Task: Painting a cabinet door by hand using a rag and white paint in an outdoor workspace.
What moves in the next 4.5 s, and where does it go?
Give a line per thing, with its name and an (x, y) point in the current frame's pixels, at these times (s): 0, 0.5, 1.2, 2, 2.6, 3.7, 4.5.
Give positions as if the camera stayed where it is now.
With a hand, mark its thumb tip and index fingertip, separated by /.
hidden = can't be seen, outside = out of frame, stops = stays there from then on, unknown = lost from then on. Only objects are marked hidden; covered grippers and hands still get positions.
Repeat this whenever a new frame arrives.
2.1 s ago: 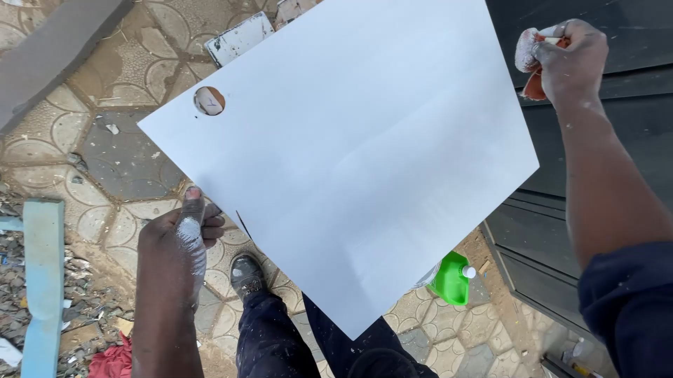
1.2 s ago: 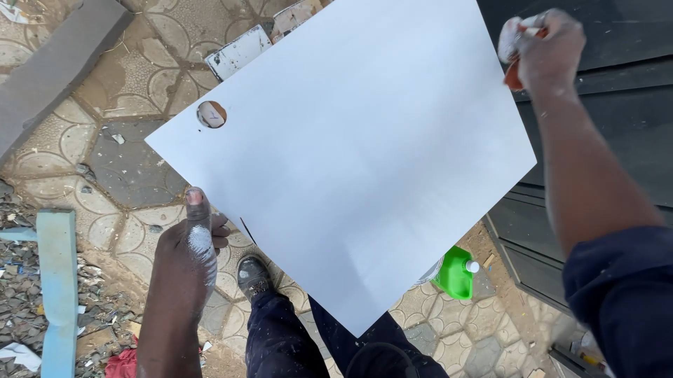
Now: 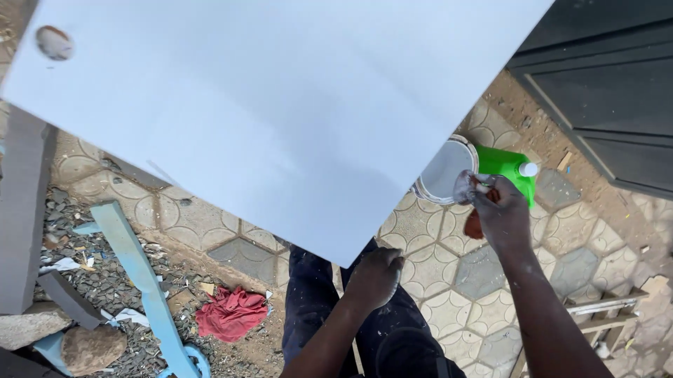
paint-soaked orange rag: (473, 197) (426, 167) (435, 177) (435, 185) (543, 147) (165, 54) (115, 156)
white cabinet door with hinge holes: (284, 53) (284, 53) (284, 53) (284, 53) (284, 53) (285, 25) (281, 4)
left hand: (403, 263)/(401, 252) (445, 222)/(433, 213) (422, 216)/(410, 201) (413, 216)/(403, 192) (470, 278)/(474, 275) (3, 32)/(11, 5) (17, 46)/(11, 34)
right hand: (471, 191)/(475, 182) (423, 160)/(429, 154) (441, 169)/(439, 171) (434, 175)/(435, 182) (573, 141)/(545, 113) (151, 60)/(170, 66) (117, 174)/(110, 160)

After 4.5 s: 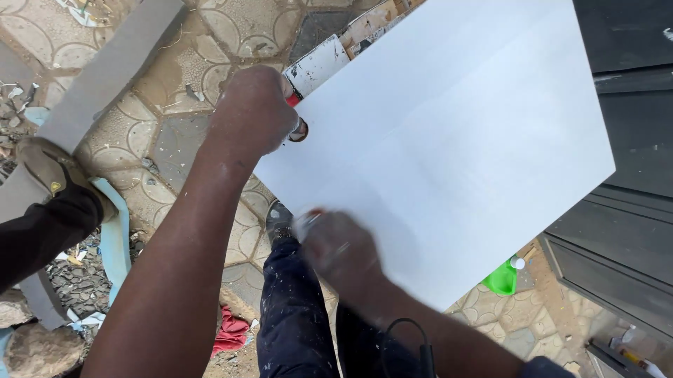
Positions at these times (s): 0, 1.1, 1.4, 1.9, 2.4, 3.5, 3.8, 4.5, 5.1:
paint-soaked orange rag: (309, 224) (354, 174) (592, 20) (311, 169) (520, 35) (514, 299) (461, 259) (446, 251) (452, 264)
white cabinet door with hinge holes: (447, 136) (444, 146) (439, 143) (444, 136) (437, 146) (432, 173) stops
left hand: (283, 132)/(281, 121) (277, 98)/(279, 116) (281, 124)/(264, 111) (287, 127)/(273, 115) (291, 122)/(269, 106) (528, 345)/(523, 327) (510, 329)/(505, 311) (484, 315)/(477, 297) (485, 318)/(477, 302)
right hand: (307, 239)/(305, 226) (360, 179)/(370, 191) outside (315, 185)/(315, 187) outside (514, 294)/(518, 284) (461, 255)/(459, 245) (447, 240)/(445, 253) (457, 259)/(455, 260)

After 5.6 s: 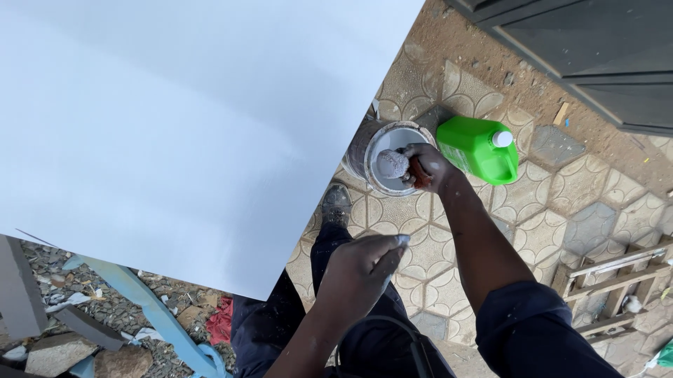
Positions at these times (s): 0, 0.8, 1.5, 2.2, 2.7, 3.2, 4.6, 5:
paint-soaked orange rag: (402, 167) outside outside outside outside outside outside outside
white cabinet door with hinge holes: (158, 110) (158, 110) (157, 57) (160, 55) (154, 50) (120, 13) (173, 55) (174, 58)
left hand: (404, 247)/(406, 241) outside outside outside outside outside outside outside
right hand: (405, 158)/(402, 156) outside outside outside outside outside outside unknown

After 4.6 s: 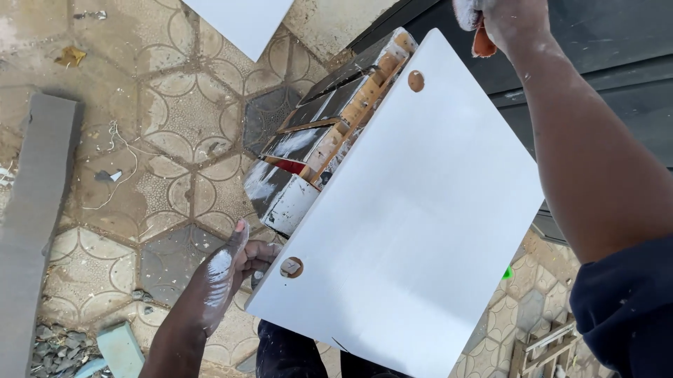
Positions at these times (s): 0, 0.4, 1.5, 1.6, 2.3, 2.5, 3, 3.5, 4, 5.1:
paint-soaked orange rag: (474, 23) (507, 151) outside outside outside outside outside outside outside (313, 363)
white cabinet door with hinge holes: (405, 220) (403, 222) (402, 216) (402, 216) (402, 216) (402, 216) (402, 216) (402, 216) (416, 201) (389, 198)
left hand: (238, 223)/(286, 255) (242, 233)/(282, 262) outside outside unknown

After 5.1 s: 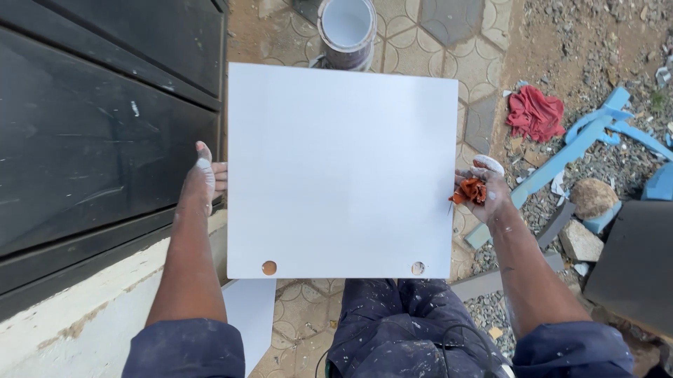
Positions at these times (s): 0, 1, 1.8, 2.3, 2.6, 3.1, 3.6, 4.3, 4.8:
paint-soaked orange rag: (473, 186) (482, 293) outside outside outside outside outside outside outside
white cabinet door with hinge holes: (343, 173) (346, 338) outside outside outside outside outside outside outside
left hand: (197, 143)/(231, 167) outside outside outside outside outside outside outside outside
right hand: (475, 170)/(467, 170) (470, 283)/(468, 287) outside outside outside outside outside outside outside

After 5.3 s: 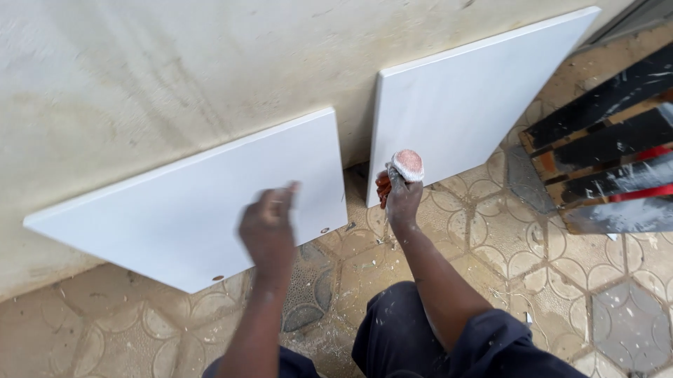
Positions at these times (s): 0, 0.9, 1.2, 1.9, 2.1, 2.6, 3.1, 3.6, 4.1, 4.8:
paint-soaked orange rag: (399, 175) outside outside hidden hidden outside outside outside outside outside
streaky white cabinet door with hinge holes: (463, 105) (473, 146) (510, 164) outside outside outside outside outside stops
left hand: (288, 185)/(282, 195) (506, 122)/(487, 111) (556, 149)/(542, 138) unknown
right hand: (392, 172)/(385, 169) outside outside unknown

